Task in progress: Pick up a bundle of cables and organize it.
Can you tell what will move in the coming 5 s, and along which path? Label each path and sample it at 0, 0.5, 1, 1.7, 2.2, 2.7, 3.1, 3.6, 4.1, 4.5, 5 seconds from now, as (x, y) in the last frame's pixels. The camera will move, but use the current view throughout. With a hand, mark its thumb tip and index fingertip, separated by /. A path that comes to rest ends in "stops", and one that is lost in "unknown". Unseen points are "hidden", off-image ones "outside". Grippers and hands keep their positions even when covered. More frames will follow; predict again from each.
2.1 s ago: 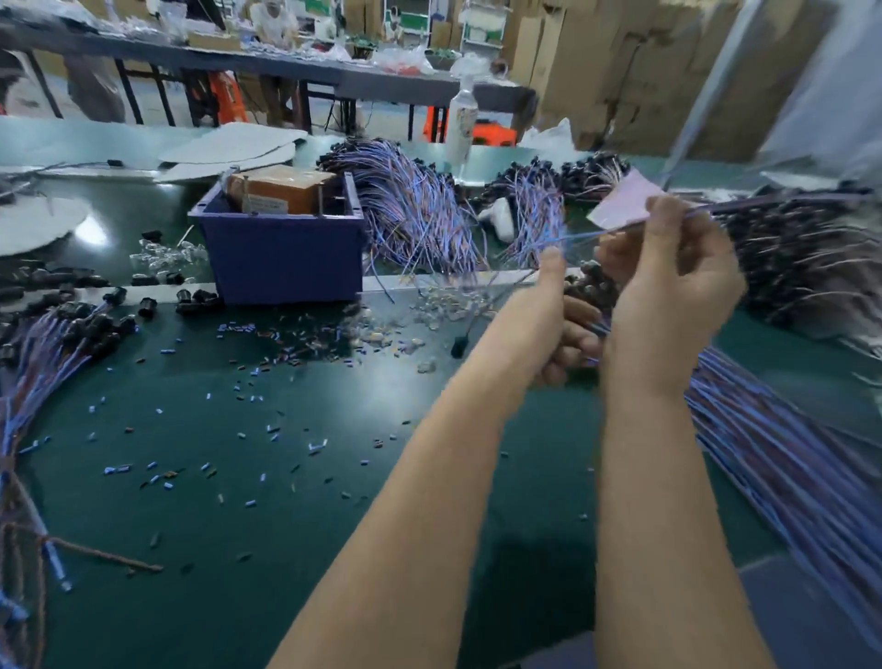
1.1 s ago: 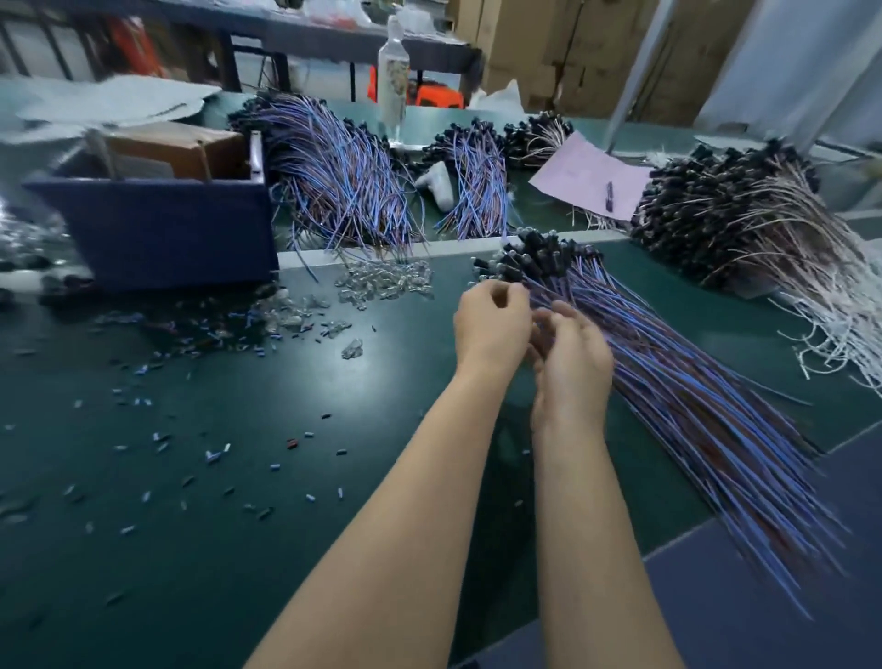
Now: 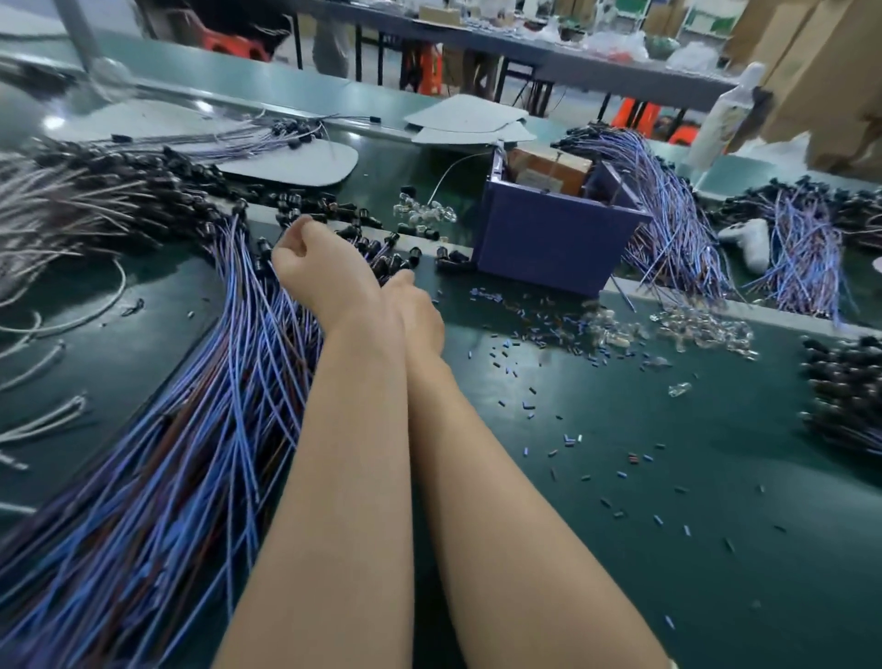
blue and brown cable with black lamp socket: hidden (474, 272) (680, 328) (646, 368) (676, 385) (654, 380) (632, 357) (608, 365) (599, 359) (593, 352) (593, 349)
right hand: (371, 291)/(396, 299) (509, 231)/(497, 239) (795, 344)/(785, 351) (608, 327)/(601, 358) (620, 335)/(604, 347) (615, 315)/(610, 318) (618, 316)/(610, 325) (637, 321)/(641, 297) (620, 323)/(613, 296) (610, 319)/(606, 294) (610, 316)/(602, 290)

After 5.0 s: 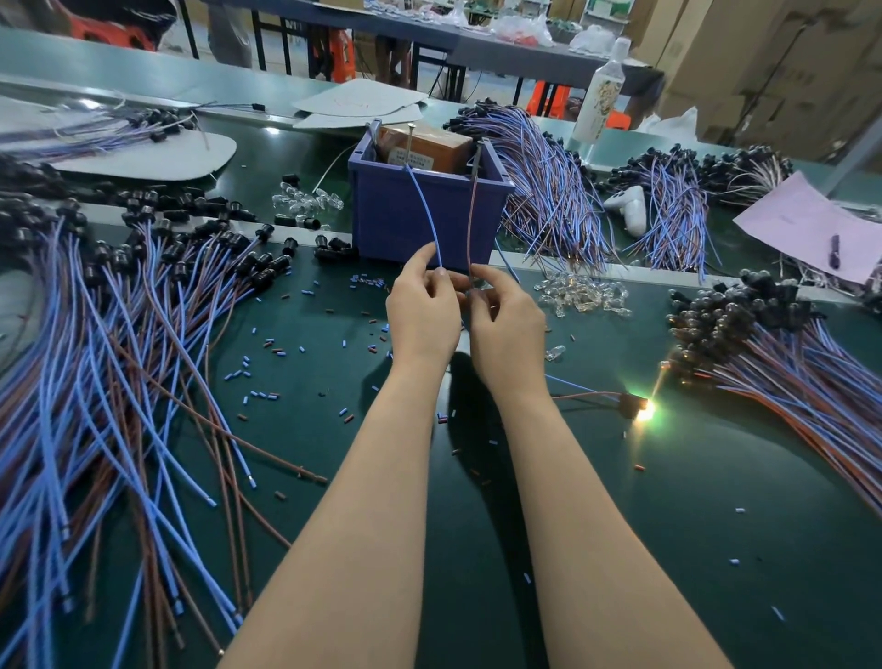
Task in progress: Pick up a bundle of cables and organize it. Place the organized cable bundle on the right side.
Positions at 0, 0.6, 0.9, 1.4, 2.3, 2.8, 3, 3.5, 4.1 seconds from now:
blue and brown cable with black lamp socket: (469, 324) (658, 272) outside (881, 430) hidden hidden hidden hidden hidden
blue and brown cable with black lamp socket: hidden hidden hidden hidden hidden hidden hidden (268, 282) (490, 288)
left hand: (438, 269)/(437, 243) (674, 161)/(657, 216) (792, 274)/(841, 305) (828, 398)/(864, 413) (175, 258)/(176, 231) unknown
right hand: (478, 289)/(471, 265) (676, 221)/(654, 262) outside outside (250, 302)/(247, 284) unknown

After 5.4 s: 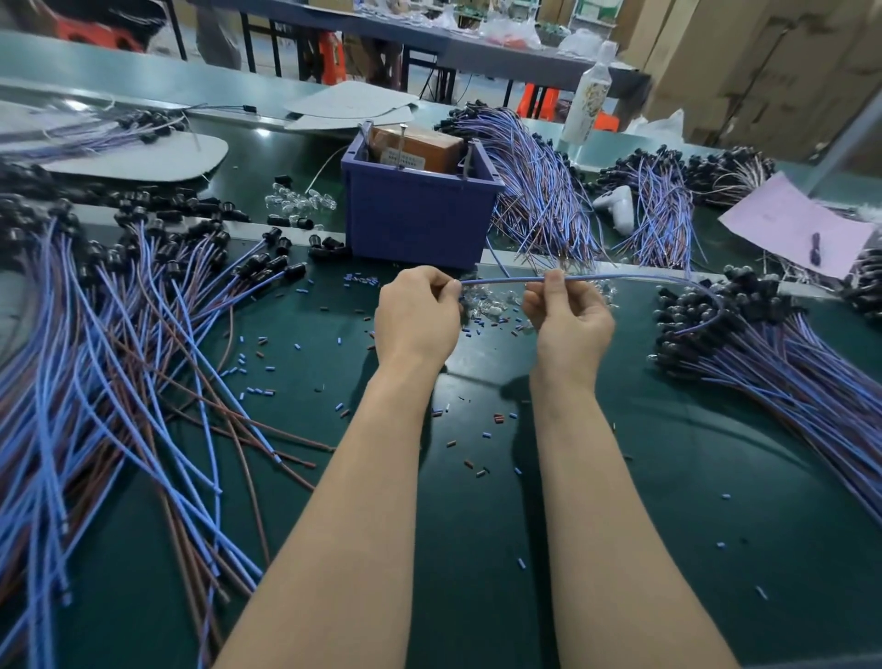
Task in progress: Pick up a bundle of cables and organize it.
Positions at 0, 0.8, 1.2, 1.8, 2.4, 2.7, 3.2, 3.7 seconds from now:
blue and brown cable with black lamp socket: (586, 279) (538, 307) (451, 297) (469, 331) (464, 317) (463, 314) (464, 311) (703, 228)
left hand: (448, 277)/(456, 286) (475, 273)/(491, 274) (375, 267)/(390, 264) (422, 268)/(438, 268) (432, 276)/(434, 256) (432, 280)/(437, 259) (445, 270)/(458, 272) (627, 228)/(637, 305)
right hand: (554, 270)/(552, 281) (485, 280)/(476, 284) (459, 290)/(456, 289) (494, 291)/(495, 279) (474, 298)/(466, 270) (471, 305)/(460, 277) (464, 299)/(450, 290) (729, 202)/(693, 221)

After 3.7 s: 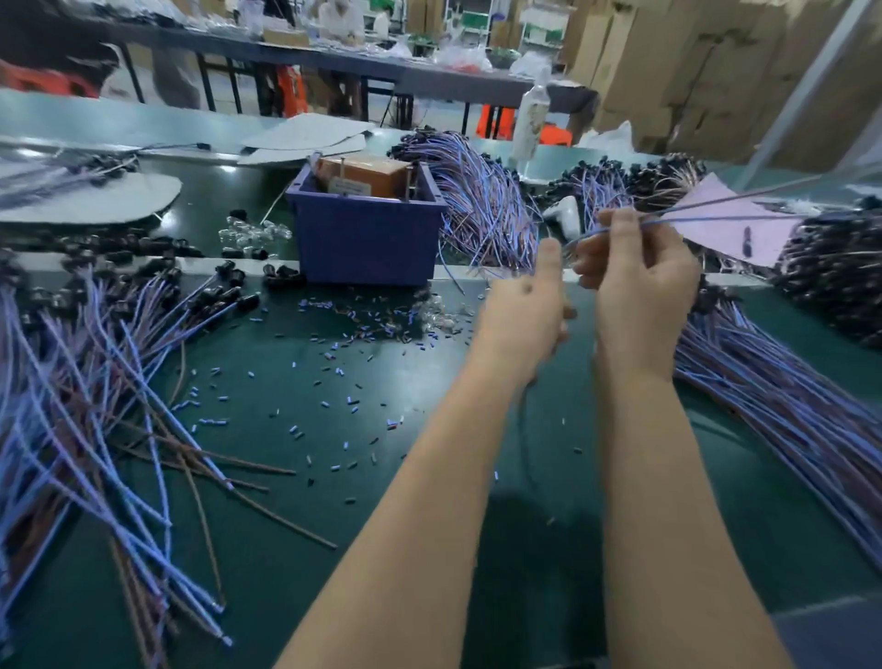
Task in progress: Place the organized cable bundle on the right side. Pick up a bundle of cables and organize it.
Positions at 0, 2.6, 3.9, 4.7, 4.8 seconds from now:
blue and brown cable with black lamp socket: hidden (319, 359) (459, 321) (464, 362) (459, 372)
left hand: (544, 237)/(561, 305) (152, 244)/(144, 225) (343, 324)/(329, 317) (423, 284)/(427, 264) (438, 289)/(455, 271)
right hand: (626, 208)/(596, 227) (275, 291)/(260, 306) (526, 320)/(518, 323) (415, 324)/(416, 351) (432, 314)/(430, 333)

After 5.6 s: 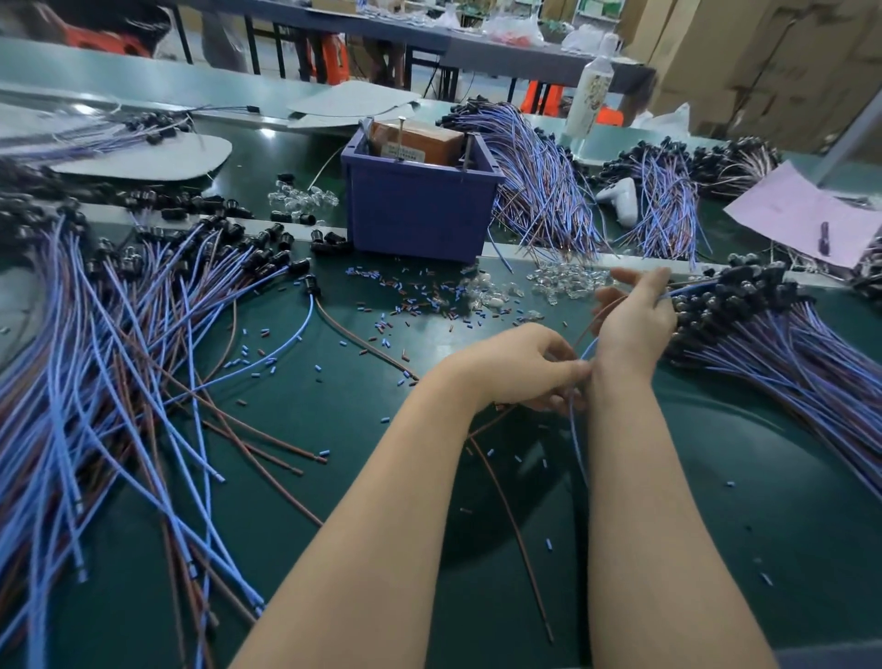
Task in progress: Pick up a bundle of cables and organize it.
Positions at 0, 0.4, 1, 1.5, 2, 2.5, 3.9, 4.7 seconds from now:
blue and brown cable with black lamp socket: (584, 359) (586, 284) (621, 278) (644, 291) (672, 312) (565, 322) (463, 302) (471, 318)
left hand: (586, 359)/(583, 382) (505, 293)/(520, 309) (494, 293)/(500, 298) (480, 294)/(489, 294) (424, 276)/(440, 269) (444, 261)/(468, 270) (435, 265)/(449, 270) (443, 274)/(457, 279)
right hand: (666, 269)/(613, 275) (519, 274)/(509, 281) (523, 268)/(507, 288) (521, 280)/(516, 286) (575, 279)/(578, 282) (475, 279)/(465, 301) (465, 293)/(457, 300) (479, 291)/(472, 296)

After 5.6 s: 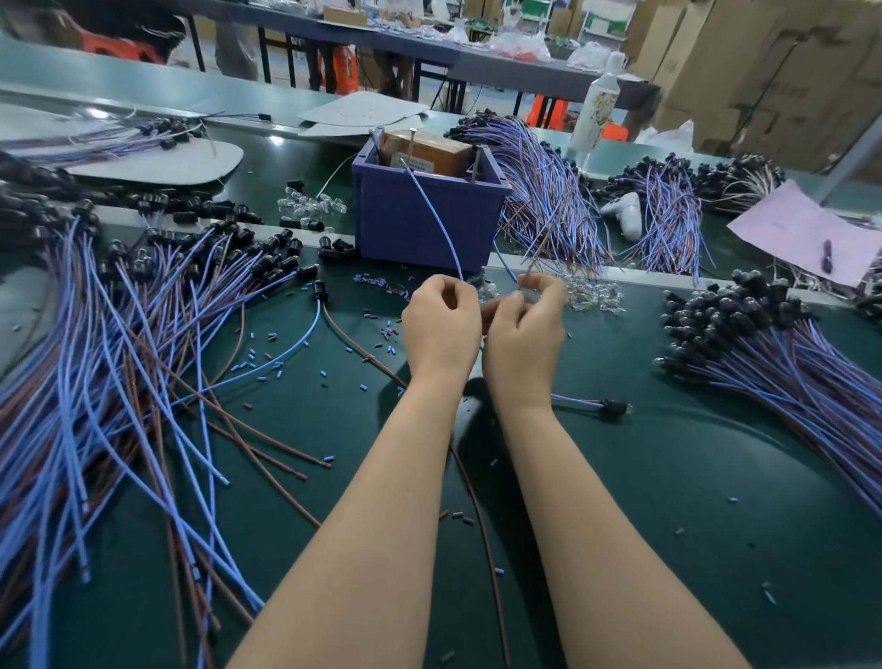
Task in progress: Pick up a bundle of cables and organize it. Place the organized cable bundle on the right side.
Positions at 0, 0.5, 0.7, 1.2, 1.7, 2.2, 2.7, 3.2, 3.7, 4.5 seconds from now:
blue and brown cable with black lamp socket: (485, 331) (482, 329) (482, 328) (483, 327) (484, 328) (539, 260) outside (843, 413) hidden hidden
blue and brown cable with black lamp socket: (338, 330) (338, 330) (338, 330) (338, 330) (338, 330) (338, 330) (338, 330) (338, 330) (338, 330) (448, 317)
left hand: (460, 281)/(473, 292) (460, 280)/(471, 291) (459, 280)/(472, 291) (463, 279)/(476, 289) (468, 279)/(479, 289) (548, 180)/(565, 199) (812, 273)/(850, 286) (816, 374)/(830, 376) (523, 218)/(541, 202) (458, 231)/(476, 241)
right hand: (516, 295)/(515, 279) (492, 304)/(478, 287) (491, 305)/(478, 296) (494, 304)/(478, 299) (492, 303)/(477, 300) (519, 282)/(501, 286) outside (866, 437)/(845, 422) (504, 318)/(505, 340) (484, 267)/(479, 274)

